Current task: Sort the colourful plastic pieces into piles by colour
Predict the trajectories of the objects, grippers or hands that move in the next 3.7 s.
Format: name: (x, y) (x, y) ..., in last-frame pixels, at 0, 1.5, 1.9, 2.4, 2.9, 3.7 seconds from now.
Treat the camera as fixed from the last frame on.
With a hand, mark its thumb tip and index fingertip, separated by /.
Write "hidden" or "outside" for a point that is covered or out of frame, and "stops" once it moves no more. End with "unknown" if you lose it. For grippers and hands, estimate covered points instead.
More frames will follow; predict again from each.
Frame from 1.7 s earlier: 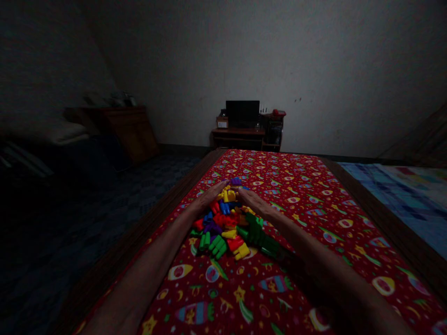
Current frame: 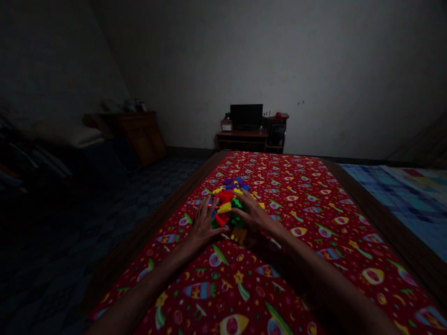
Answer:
heap of colourful plastic pieces: (232, 207) (230, 215) (237, 215) stops
left hand: (228, 228)/(219, 199) (249, 176)/(249, 175) (259, 186)/(261, 185) (208, 198)/(212, 198) (209, 197)/(213, 200) (201, 194)/(209, 191)
right hand: (235, 210)/(232, 193) (290, 208)/(287, 201) (295, 205)/(290, 201) (295, 206)/(290, 201) (309, 206)/(310, 199) (334, 216)/(339, 207)

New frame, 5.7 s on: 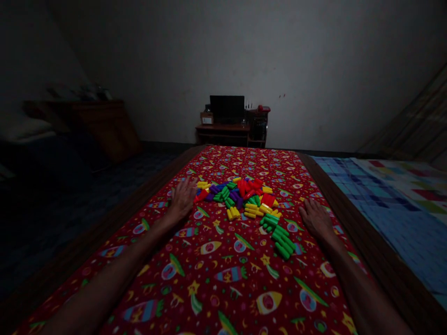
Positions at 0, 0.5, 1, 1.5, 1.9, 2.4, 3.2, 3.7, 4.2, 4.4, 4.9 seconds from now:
yellow plastic block: hidden hidden hidden hidden hidden hidden (272, 187) (276, 191) (302, 185) (305, 185) (304, 182)
left hand: (206, 190)/(206, 181) (228, 197)/(232, 192) unknown
right hand: (301, 210)/(304, 201) (301, 210)/(302, 201) (301, 209)/(303, 201) (301, 209)/(304, 201) (301, 209)/(305, 201) (281, 210)/(275, 202) (282, 184)/(280, 178) (278, 190)/(275, 191) (302, 185)/(300, 184) (304, 186)/(304, 183) (262, 205)/(263, 208)

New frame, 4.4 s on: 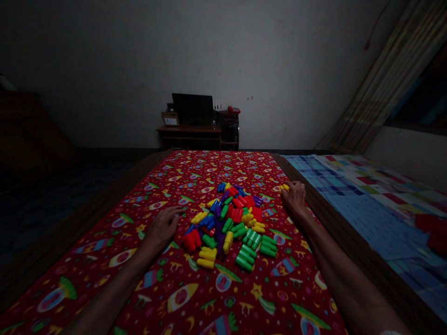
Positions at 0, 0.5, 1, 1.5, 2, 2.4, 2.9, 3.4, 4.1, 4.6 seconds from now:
yellow plastic block: (248, 219) (245, 219) (276, 182) (293, 193) stops
yellow plastic block: (251, 223) (251, 223) (251, 223) (251, 223) (252, 216) (252, 212) (266, 188) (277, 190) stops
yellow plastic block: (258, 227) (258, 227) (258, 227) (258, 227) (258, 227) (258, 227) (258, 227) (258, 227) (255, 228) (276, 194)
right hand: (283, 189)/(283, 186) (245, 220)/(247, 222) (281, 181)/(276, 181) (296, 190)/(295, 191) (252, 214)/(248, 213) (252, 221)/(249, 214) (268, 193)/(267, 186) (276, 191)/(274, 187) (256, 226)/(254, 227) (278, 193)/(276, 194)

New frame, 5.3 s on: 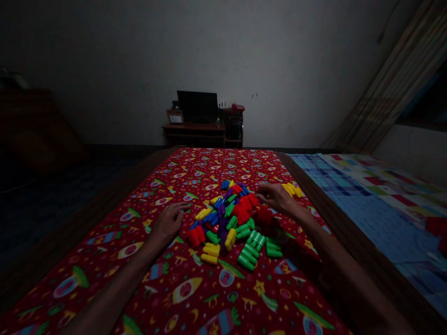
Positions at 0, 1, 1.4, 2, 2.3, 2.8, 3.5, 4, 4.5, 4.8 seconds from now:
yellow plastic block: (230, 239) (262, 194) (289, 192) (292, 198) (292, 198) (292, 198) hidden hidden hidden hidden
yellow plastic block: hidden hidden hidden hidden hidden (240, 228) (289, 193) (293, 199) (293, 199) hidden
yellow plastic block: (232, 183) (232, 183) (232, 183) (232, 183) (232, 183) (232, 183) (232, 183) (232, 186) (238, 182) (279, 176)
right hand: (258, 197)/(257, 200) (266, 190)/(259, 187) (296, 189)/(290, 187) (259, 211)/(256, 216) (244, 229)/(242, 228) (247, 227)/(244, 224) (289, 183)/(287, 184) (234, 190)/(227, 186) (241, 184)/(235, 178) (281, 177)/(278, 170)

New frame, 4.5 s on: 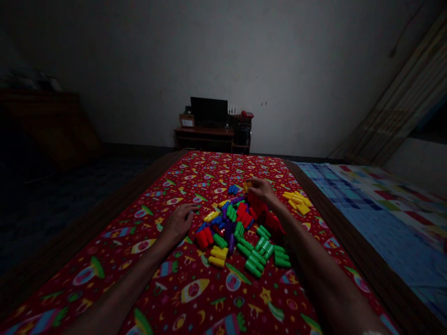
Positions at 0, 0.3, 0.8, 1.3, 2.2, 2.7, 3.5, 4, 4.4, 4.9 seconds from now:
yellow plastic block: (247, 187) (287, 184) (298, 195) (301, 193) (301, 193) hidden hidden hidden hidden hidden
yellow plastic block: (223, 204) (223, 204) (223, 204) (223, 204) (260, 186) (289, 197) (299, 200) hidden hidden hidden
yellow plastic block: (212, 217) (212, 217) (212, 217) (212, 217) (212, 217) (212, 217) (215, 213) (269, 183) (293, 194) (295, 192)
left hand: (194, 212)/(200, 211) (194, 212)/(199, 210) (194, 213)/(199, 211) (194, 213)/(199, 211) (194, 213)/(200, 211) (194, 213)/(199, 212) (215, 218)/(215, 213) (207, 209)/(210, 205) (201, 212)/(205, 210) (201, 213)/(206, 213)
right hand: (250, 190)/(244, 183) (290, 185)/(287, 178) (303, 192)/(302, 190) (271, 185)/(265, 183) (261, 192)/(256, 184) (289, 199)/(284, 197) (231, 221)/(223, 210) (272, 188)/(270, 192) (298, 193)/(296, 192) (223, 261)/(222, 256)

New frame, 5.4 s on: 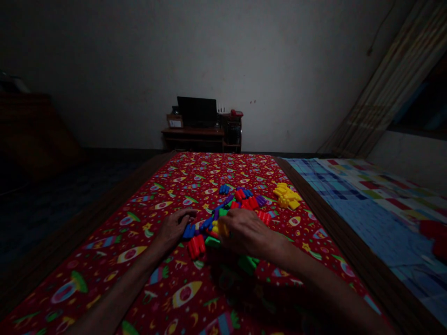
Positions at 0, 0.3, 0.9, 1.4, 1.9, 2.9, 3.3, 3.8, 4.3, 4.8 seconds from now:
heap of colourful plastic pieces: (230, 222) (230, 222) (230, 222) (230, 231) (223, 231) (209, 239) (211, 242) stops
yellow three-prong plastic block: (219, 229) (277, 182) (286, 191) (286, 191) hidden hidden hidden hidden hidden hidden
red plastic block: hidden hidden hidden hidden hidden (233, 205) (236, 205) (250, 191) (255, 195) hidden
red plastic block: hidden hidden hidden hidden hidden hidden (225, 215) (225, 215) (227, 214) (249, 196)
left hand: (192, 215)/(197, 215) (192, 215)/(197, 215) (192, 215)/(197, 215) (190, 215)/(196, 212) (183, 209)/(185, 199) (183, 209)/(188, 202) (183, 210)/(189, 202) (184, 211)/(191, 206) stops
right hand: (227, 238)/(222, 225) (275, 183)/(275, 180) (287, 179)/(285, 181) (245, 190)/(239, 194) (221, 180)/(220, 190) (228, 230)/(227, 211) (233, 206)/(228, 195) (252, 191)/(250, 197) (231, 209)/(232, 211) (246, 195)/(250, 187)

